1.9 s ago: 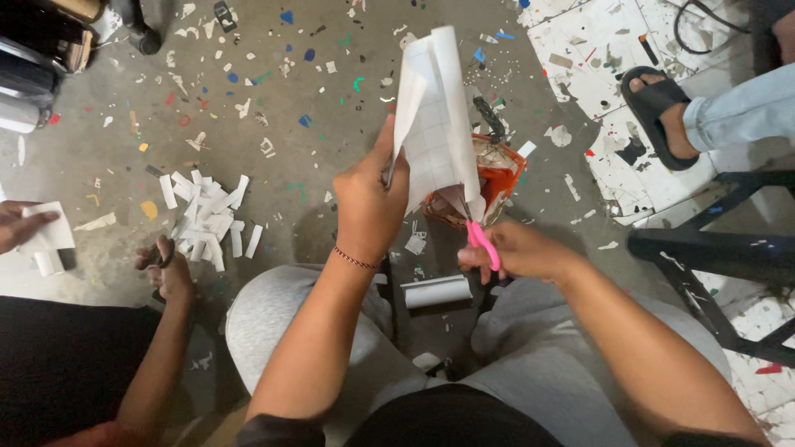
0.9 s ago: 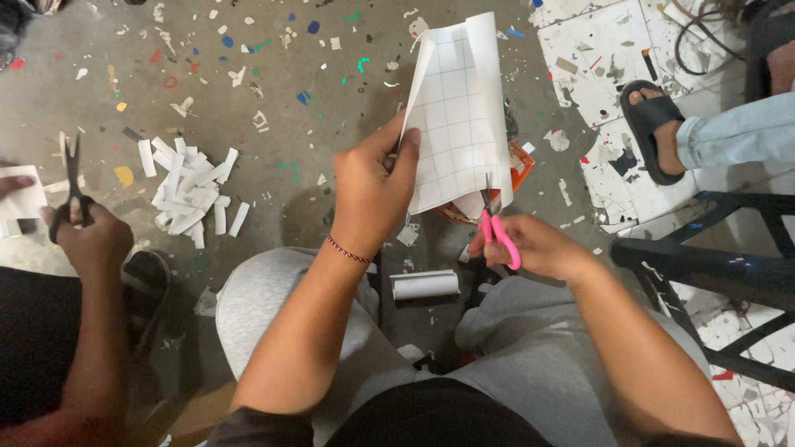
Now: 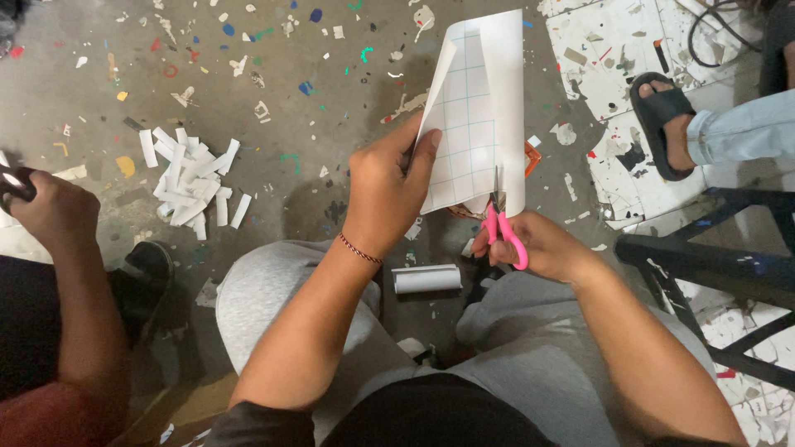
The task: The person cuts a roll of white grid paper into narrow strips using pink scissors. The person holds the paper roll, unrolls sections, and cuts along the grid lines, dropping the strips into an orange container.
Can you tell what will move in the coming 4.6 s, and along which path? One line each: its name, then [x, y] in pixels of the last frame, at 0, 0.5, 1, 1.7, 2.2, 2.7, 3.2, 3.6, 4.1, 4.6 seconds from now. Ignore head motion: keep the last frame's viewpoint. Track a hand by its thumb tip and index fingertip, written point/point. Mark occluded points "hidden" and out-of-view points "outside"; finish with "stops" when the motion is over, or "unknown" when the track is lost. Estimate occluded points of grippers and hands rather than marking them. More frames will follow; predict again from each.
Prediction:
pink scissors: [499, 221] [498, 222] [504, 222] [523, 222] [522, 207] [524, 218] [518, 222] [514, 225] [509, 217] [495, 253]
white grid paper sheet: [475, 114] [473, 113] [479, 118] [495, 140] [506, 153] [519, 160] [478, 175] [502, 180] [500, 175] [460, 154]
left hand: [434, 137]/[431, 111] [429, 133]/[427, 119] [435, 139]/[432, 123] [453, 161]/[452, 140] [456, 172]/[460, 145] [460, 187]/[468, 157] [469, 177]/[464, 169] [474, 194]/[468, 182] [467, 181]/[465, 185] [433, 156]/[432, 145]
right hand: [493, 250]/[478, 251] [486, 252]/[488, 255] [488, 249]/[495, 253] [492, 243]/[495, 236] [494, 244]/[493, 232] [507, 226]/[503, 190] [494, 246]/[497, 236] [501, 240]/[493, 195] [498, 238]/[493, 209] [502, 298]/[488, 293]

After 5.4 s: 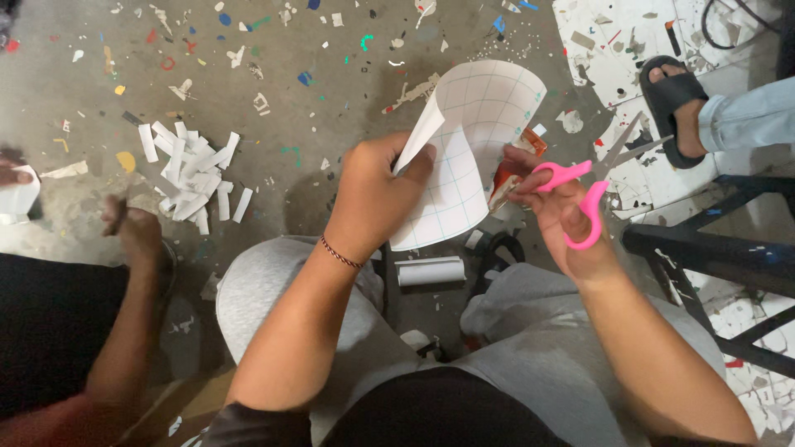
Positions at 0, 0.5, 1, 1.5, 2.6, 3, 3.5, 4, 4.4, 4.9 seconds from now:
pink scissors: [589, 186] [511, 221] [505, 218] [515, 211] [521, 192] [518, 182] [514, 172] [556, 165] [563, 181] [555, 182]
white grid paper sheet: [460, 155] [451, 164] [470, 188] [482, 203] [487, 181] [484, 176] [475, 179] [479, 156] [484, 144] [481, 113]
curled grid paper offcut: hidden hidden hidden hidden hidden hidden [559, 145] [527, 168] [501, 187] [468, 211]
left hand: [430, 151]/[429, 148] [440, 157]/[444, 163] [456, 177]/[453, 185] [476, 194]/[469, 202] [486, 184]/[482, 194] [482, 182]/[475, 190] [475, 182]/[472, 186] [462, 167]/[468, 150] [447, 130]/[455, 163] [445, 127]/[440, 138]
right hand: [575, 215]/[530, 185] [491, 270]/[484, 246] [500, 248]/[478, 240] [494, 232]/[477, 225] [496, 214]/[491, 224] [494, 205]/[489, 212] [497, 201]/[494, 211] [530, 174]/[517, 174] [520, 188]/[550, 172] [514, 206]/[515, 189]

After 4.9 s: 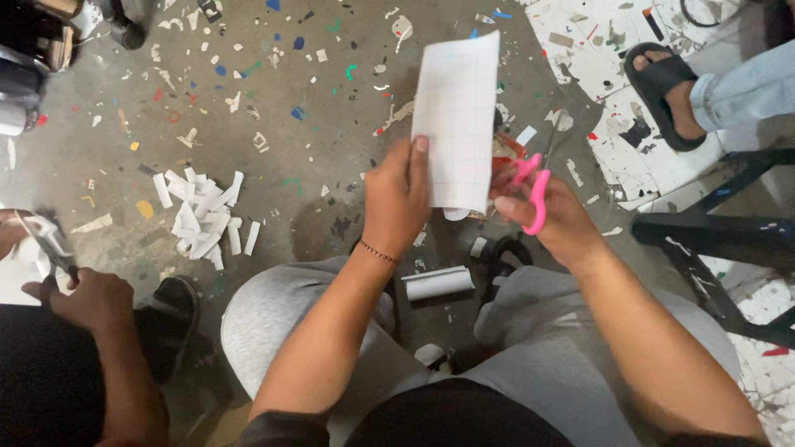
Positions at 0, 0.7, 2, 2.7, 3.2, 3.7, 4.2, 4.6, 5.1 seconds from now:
pink scissors: [538, 180] [474, 239] [476, 233] [474, 237] [475, 237] [476, 237] [477, 236] [478, 234] [500, 211]
white grid paper sheet: [456, 124] [463, 117] [469, 117] [460, 123] [455, 122] [462, 121] [463, 120] [463, 118] [437, 128]
left hand: [423, 141]/[422, 152] [434, 149]/[429, 161] [445, 165]/[434, 176] [429, 151]/[439, 174] [433, 155]/[435, 164] [441, 157]/[440, 173] [445, 158]/[442, 174] [444, 156]/[442, 175] [447, 166]/[453, 170]
right hand: [502, 207]/[502, 191] [456, 268]/[463, 272] [462, 258]/[462, 267] [457, 265]/[463, 270] [458, 265]/[463, 271] [459, 265]/[464, 270] [459, 264]/[461, 268] [462, 262]/[465, 268] [482, 235]/[475, 236]

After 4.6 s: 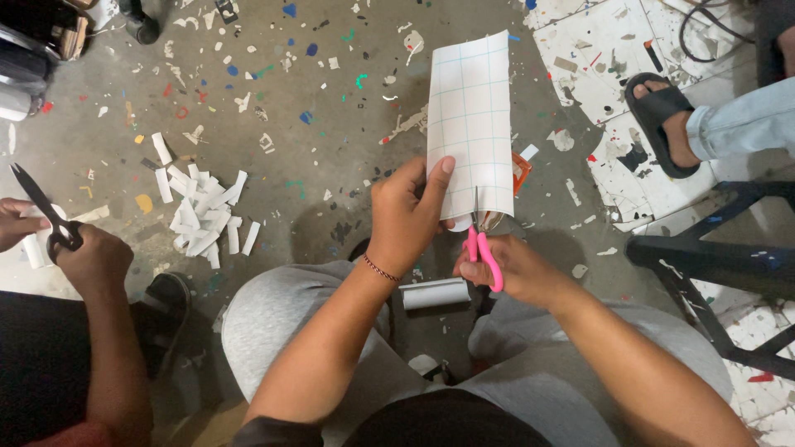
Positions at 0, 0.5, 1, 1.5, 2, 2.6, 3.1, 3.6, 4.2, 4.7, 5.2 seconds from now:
pink scissors: [479, 242] [502, 221] [577, 186] [591, 181] [591, 181] [561, 192] [539, 201] [508, 238] [488, 247] stops
white grid paper sheet: [471, 127] [443, 135] [475, 187] [484, 195] [484, 196] [472, 168] [458, 155] [438, 119] [460, 133] [456, 133] [462, 143]
left hand: [451, 163]/[447, 181] [453, 173]/[457, 177] [497, 224]/[495, 219] [488, 221]/[484, 202] [487, 219]/[484, 203] [470, 202]/[467, 188] [468, 195]/[458, 177] [441, 172]/[428, 148] [456, 185]/[450, 184] [457, 184]/[451, 183] [464, 193]/[460, 197]
right hand: [463, 270]/[464, 276] [483, 244]/[475, 244] [532, 198]/[522, 183] [549, 187]/[534, 176] [550, 187]/[533, 178] [523, 204]/[508, 192] [505, 212]/[495, 209] [485, 264]/[488, 263] [473, 274]/[478, 278] [472, 274]/[478, 277] [479, 270]/[480, 278]

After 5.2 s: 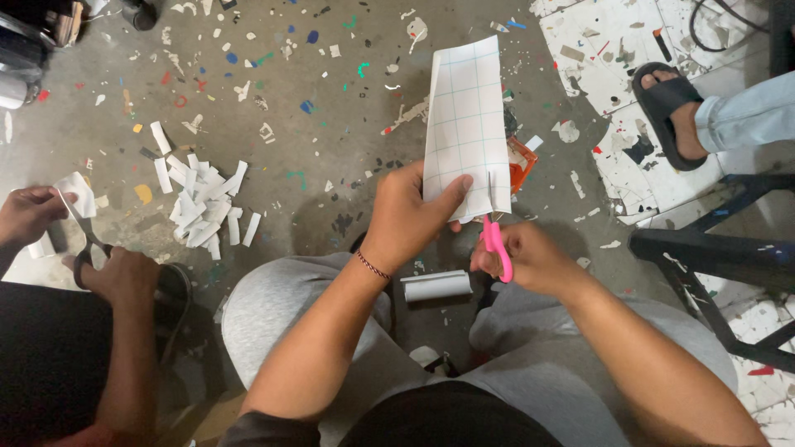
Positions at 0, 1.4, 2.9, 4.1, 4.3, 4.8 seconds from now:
pink scissors: [493, 233] [513, 226] [501, 260] [511, 237] [513, 232] [518, 224]
white grid paper sheet: [467, 129] [493, 163] [475, 220] [478, 252] [475, 257] [448, 220]
left hand: [467, 181]/[464, 185] [488, 216]/[484, 223] [473, 198]/[466, 196] [490, 226]/[484, 227] [488, 229]/[482, 233] [447, 196]/[447, 195]
right hand: [481, 260]/[482, 268] [478, 254]/[471, 240] [478, 264]/[470, 248] [488, 253]/[483, 242] [490, 250]/[483, 238] [491, 241]/[491, 245]

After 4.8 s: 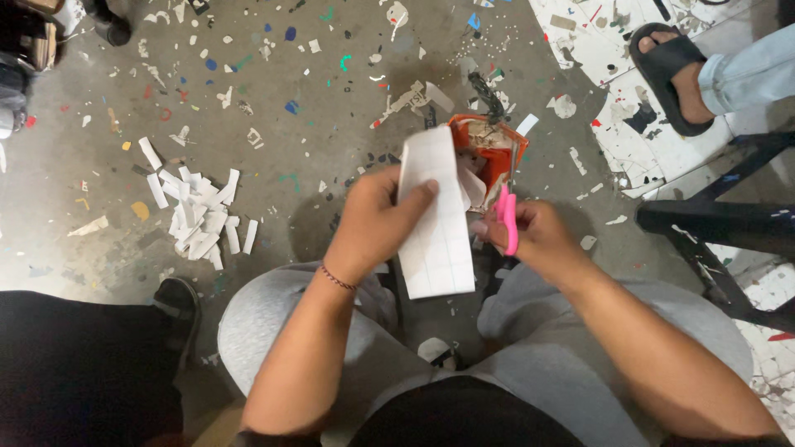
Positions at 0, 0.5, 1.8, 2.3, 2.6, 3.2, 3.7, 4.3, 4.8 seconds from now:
pink scissors: [509, 209] [512, 200] [586, 168] [591, 136] [537, 138] [454, 179] [504, 232] [502, 239] [539, 195]
white grid paper sheet: [434, 214] [470, 202] [456, 176] [456, 176] [456, 176] [455, 205] [472, 250] [413, 253] [413, 253]
narrow white paper strip: [439, 97] [439, 97] [355, 80] [384, 110] [404, 137] [338, 166] [348, 167] [382, 163] [455, 204]
left hand: [429, 191]/[430, 188] [414, 151]/[435, 158] [390, 102]/[388, 95] [394, 95]/[389, 88] [408, 170]/[410, 155] [350, 168]/[339, 152] [344, 173]/[348, 155] [384, 184]/[381, 146] [451, 201]/[460, 191]
right hand: [482, 229]/[484, 232] [501, 217]/[507, 211] [563, 185]/[581, 142] [556, 150]/[579, 107] [502, 159]/[514, 125] [449, 190]/[472, 163] [504, 254]/[506, 218] [484, 289]/[482, 195] [495, 218]/[493, 205]

